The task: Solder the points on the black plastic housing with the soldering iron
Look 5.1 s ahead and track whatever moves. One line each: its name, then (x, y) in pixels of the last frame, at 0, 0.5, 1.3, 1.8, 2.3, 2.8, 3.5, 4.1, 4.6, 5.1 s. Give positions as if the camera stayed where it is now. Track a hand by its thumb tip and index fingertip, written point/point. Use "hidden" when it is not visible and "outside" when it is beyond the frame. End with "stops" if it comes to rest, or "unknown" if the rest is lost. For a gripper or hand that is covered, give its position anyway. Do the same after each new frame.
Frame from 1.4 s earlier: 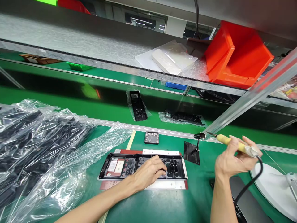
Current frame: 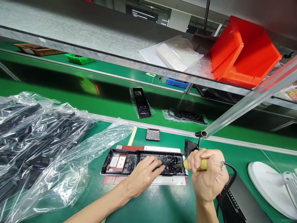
yellow-handled soldering iron: (195, 164) (181, 161) (179, 160) (179, 161) (178, 163) (177, 163) (177, 162) (179, 165) stops
left hand: (156, 170)/(165, 168) (144, 176)/(153, 172) (144, 177)/(151, 172) (144, 177)/(152, 173) (144, 175)/(151, 172) (148, 133)/(148, 135) (152, 133)/(152, 135) (168, 158)/(168, 162) (169, 158)/(169, 160) (166, 158)/(169, 158)
right hand: (214, 154)/(205, 159) (191, 148)/(187, 158) (191, 149)/(182, 156) (187, 149)/(178, 155) (187, 149)/(183, 161) (184, 149)/(179, 162) (186, 149)/(182, 162) (189, 152)/(185, 162) stops

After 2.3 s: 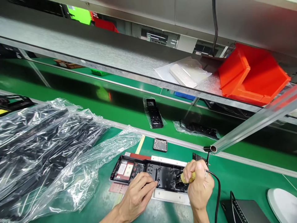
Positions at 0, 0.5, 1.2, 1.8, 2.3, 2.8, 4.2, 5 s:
left hand: (151, 188)/(159, 185) (156, 144)/(156, 145) (159, 144)/(159, 146) (176, 172)/(175, 176) (176, 171)/(176, 174) (174, 171)/(176, 172) (162, 146)/(164, 147) (163, 144)/(161, 144)

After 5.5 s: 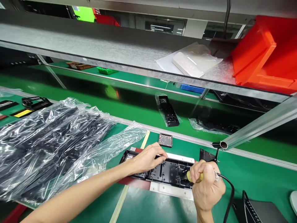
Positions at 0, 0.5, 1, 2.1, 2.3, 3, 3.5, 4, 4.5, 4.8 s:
yellow-handled soldering iron: (194, 176) (194, 176) (194, 176) (202, 174) (203, 178) (196, 179) (196, 178) stops
left hand: (165, 157)/(167, 159) (164, 175)/(165, 177) (161, 177)/(165, 178) (167, 138)/(164, 140) (166, 138)/(163, 140) (166, 163)/(166, 166) (165, 165)/(167, 165) (162, 166)/(166, 166) stops

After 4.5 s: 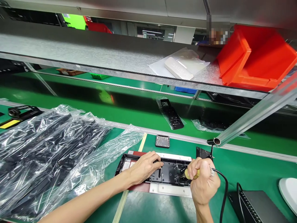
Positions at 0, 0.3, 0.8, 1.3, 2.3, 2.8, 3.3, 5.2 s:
yellow-handled soldering iron: (192, 173) (191, 173) (188, 170) (188, 168) (189, 169) (188, 168) (186, 168) (196, 167)
left hand: (159, 166)/(164, 166) (159, 167)/(163, 166) (162, 173)/(167, 170) (160, 173)/(166, 171) (158, 176)/(163, 173) (157, 175)/(163, 172) (157, 175)/(162, 171) (194, 150)/(200, 165)
right hand: (202, 161)/(198, 171) (201, 160)/(197, 171) (197, 155)/(194, 167) (197, 154)/(193, 166) (197, 154)/(196, 152) (199, 155)/(191, 155) (196, 155)/(188, 157) (195, 156)/(187, 144)

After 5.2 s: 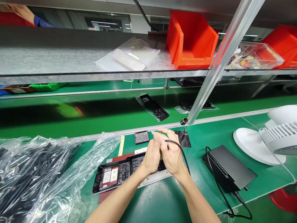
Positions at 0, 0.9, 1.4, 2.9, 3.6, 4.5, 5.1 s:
left hand: (156, 135)/(169, 145) (151, 135)/(158, 146) (150, 136)/(156, 147) (154, 139)/(158, 150) (151, 138)/(157, 152) (153, 139)/(159, 151) (154, 140)/(160, 154)
right hand: (161, 140)/(153, 132) (156, 140)/(150, 140) (155, 141)/(150, 142) (156, 141)/(151, 144) stops

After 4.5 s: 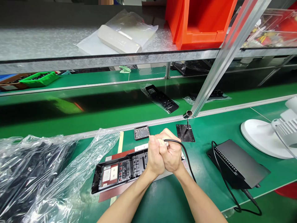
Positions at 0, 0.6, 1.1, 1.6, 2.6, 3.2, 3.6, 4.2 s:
yellow-handled soldering iron: (162, 147) (164, 148) (164, 147) (164, 150) (156, 154) stops
left hand: (152, 137)/(160, 151) (154, 139)/(162, 154) (153, 139)/(160, 154) (157, 139)/(166, 153) (138, 166)/(140, 156) (150, 179)/(140, 166) (151, 177)/(140, 169) (150, 175)/(141, 168)
right hand: (157, 141)/(151, 142) (158, 142)/(152, 142) (158, 142)/(152, 143) (158, 143)/(151, 144) (162, 139)/(160, 151) (165, 141)/(161, 153) (165, 143)/(160, 153) (165, 144)/(158, 154)

